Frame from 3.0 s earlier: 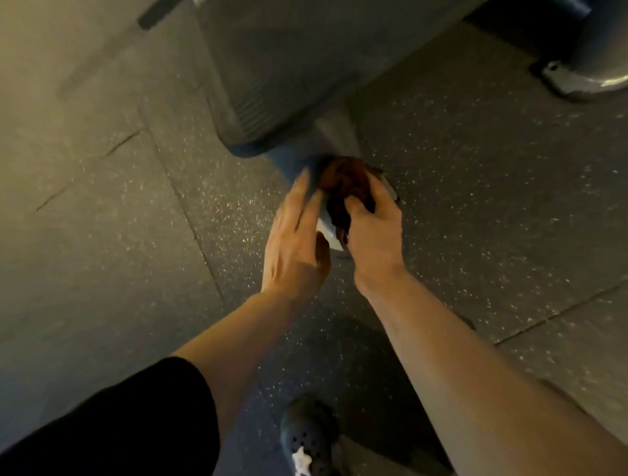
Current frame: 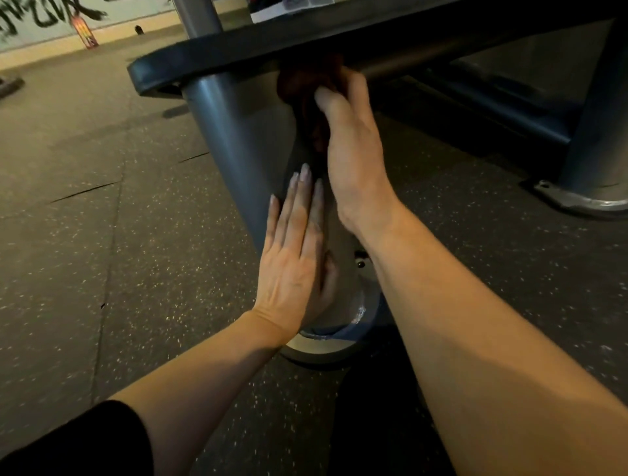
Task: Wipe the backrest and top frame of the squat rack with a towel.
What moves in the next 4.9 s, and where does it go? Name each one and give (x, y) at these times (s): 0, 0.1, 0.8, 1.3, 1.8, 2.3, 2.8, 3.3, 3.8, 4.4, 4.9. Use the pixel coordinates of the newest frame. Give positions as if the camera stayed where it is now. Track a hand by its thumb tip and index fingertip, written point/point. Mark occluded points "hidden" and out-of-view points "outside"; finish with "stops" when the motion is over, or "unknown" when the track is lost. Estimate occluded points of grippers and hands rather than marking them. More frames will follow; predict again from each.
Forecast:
reddish-brown towel: (309, 88) (320, 88) (340, 271) (321, 277) (325, 275) (299, 307) (224, 257) (250, 262) (303, 330) (351, 279) (319, 328)
left hand: (324, 247)/(309, 178) (325, 253)/(314, 186) (300, 323)/(310, 266) (261, 319)/(258, 258) (267, 317)/(261, 257) (293, 323)/(271, 271) (257, 279)/(228, 247) (298, 302)/(259, 250) (334, 377)/(328, 315) (299, 314)/(267, 272) (286, 341)/(267, 276)
right hand: (318, 99)/(318, 76) (320, 107)/(325, 88) (316, 277)/(348, 251) (307, 327)/(295, 278) (317, 329)/(302, 273) (297, 334)/(301, 297) (328, 276)/(342, 231) (334, 296)/(346, 261) (345, 305)/(350, 292) (365, 288)/(369, 270) (332, 343)/(326, 314)

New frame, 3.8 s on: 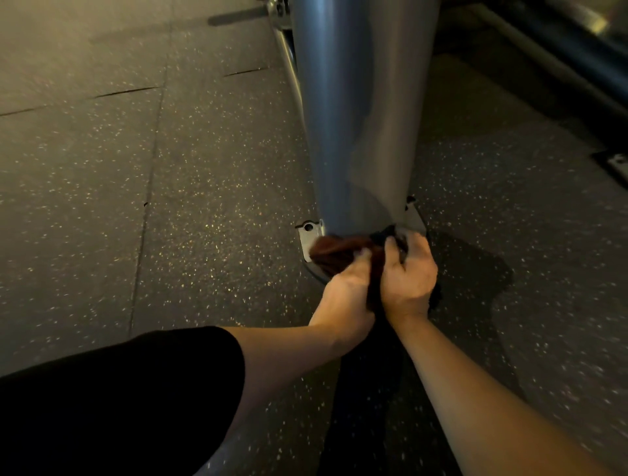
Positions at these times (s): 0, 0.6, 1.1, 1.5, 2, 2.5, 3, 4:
reddish-brown towel: (343, 253) (408, 207) (358, 255) (415, 208) (336, 245) (304, 188) (385, 229) (412, 208)
left hand: (367, 299)/(370, 244) (345, 235)/(321, 188) (327, 258)/(321, 193) (327, 256)/(320, 193) (337, 238)/(324, 217) (319, 213)/(303, 187) (378, 246)/(379, 213) (370, 252)/(394, 208)
right hand: (390, 236)/(395, 227) (420, 219)/(430, 200) (368, 271)/(368, 243) (414, 220)/(420, 206) (336, 261)/(326, 253) (381, 227)/(401, 206) (392, 225)/(389, 219) (420, 222)/(412, 217)

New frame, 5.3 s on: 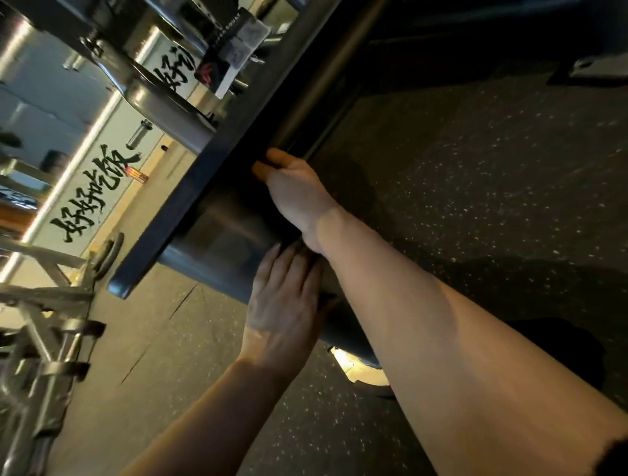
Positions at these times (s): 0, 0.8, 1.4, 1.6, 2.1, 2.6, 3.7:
reddish-brown towel: hidden (392, 284) (338, 378) (332, 365) (328, 348) (240, 303) (171, 276)
left hand: (317, 305)/(304, 264) (362, 378)/(353, 336) (340, 380)/(352, 367) (319, 360)/(325, 352) (344, 352)/(334, 333) (249, 311)/(226, 294) (183, 283)/(181, 264)
right hand: (249, 170)/(244, 174) (387, 302)/(390, 279) (336, 374)/(332, 362) (345, 351)/(331, 348) (347, 338)/(330, 299) (315, 311)/(311, 281) (260, 275)/(249, 265)

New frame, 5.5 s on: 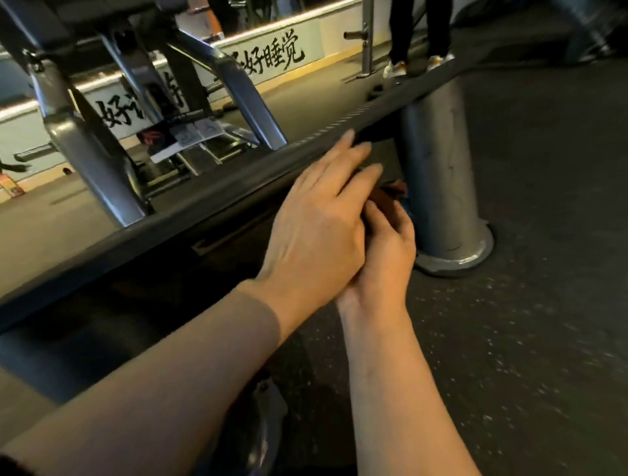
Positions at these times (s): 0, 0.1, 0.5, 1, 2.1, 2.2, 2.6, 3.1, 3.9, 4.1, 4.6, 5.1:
reddish-brown towel: hidden (414, 197) (456, 141) (468, 115) (464, 148) (464, 115) (468, 151) (471, 132) (469, 128) (468, 167) (489, 185) (489, 215)

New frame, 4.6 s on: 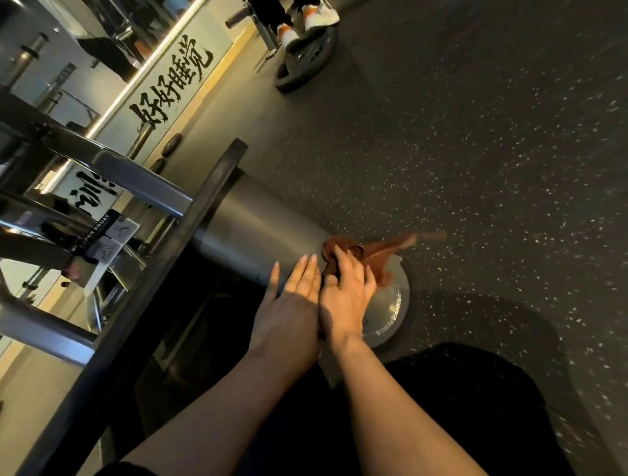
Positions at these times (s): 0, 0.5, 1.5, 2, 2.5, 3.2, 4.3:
reddish-brown towel: (361, 257) (384, 277) (394, 280) (325, 277) (246, 273) (298, 264) (254, 287)
left hand: (324, 316)/(320, 257) (321, 319)/(316, 256) (331, 311)/(313, 258) (270, 311)/(254, 289) (226, 285)/(220, 287) (292, 283)/(252, 279) (270, 308)/(254, 284)
right hand: (333, 277)/(335, 243) (363, 285)/(371, 259) (373, 296)/(385, 274) unknown

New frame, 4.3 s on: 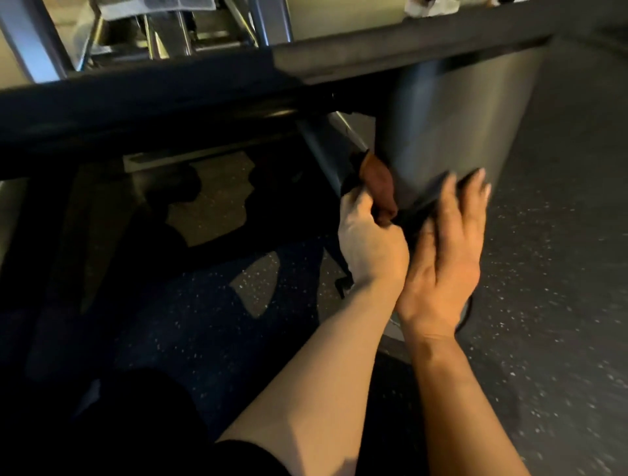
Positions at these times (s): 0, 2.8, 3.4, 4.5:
reddish-brown towel: (377, 186) (439, 328) (399, 292) (348, 291)
left hand: (375, 223)/(376, 183) (407, 303)/(411, 302) (341, 290)/(347, 260) (336, 285)/(320, 274)
right hand: (434, 220)/(452, 178) (449, 345)/(466, 329) (382, 305)/(396, 290) (386, 329)/(399, 314)

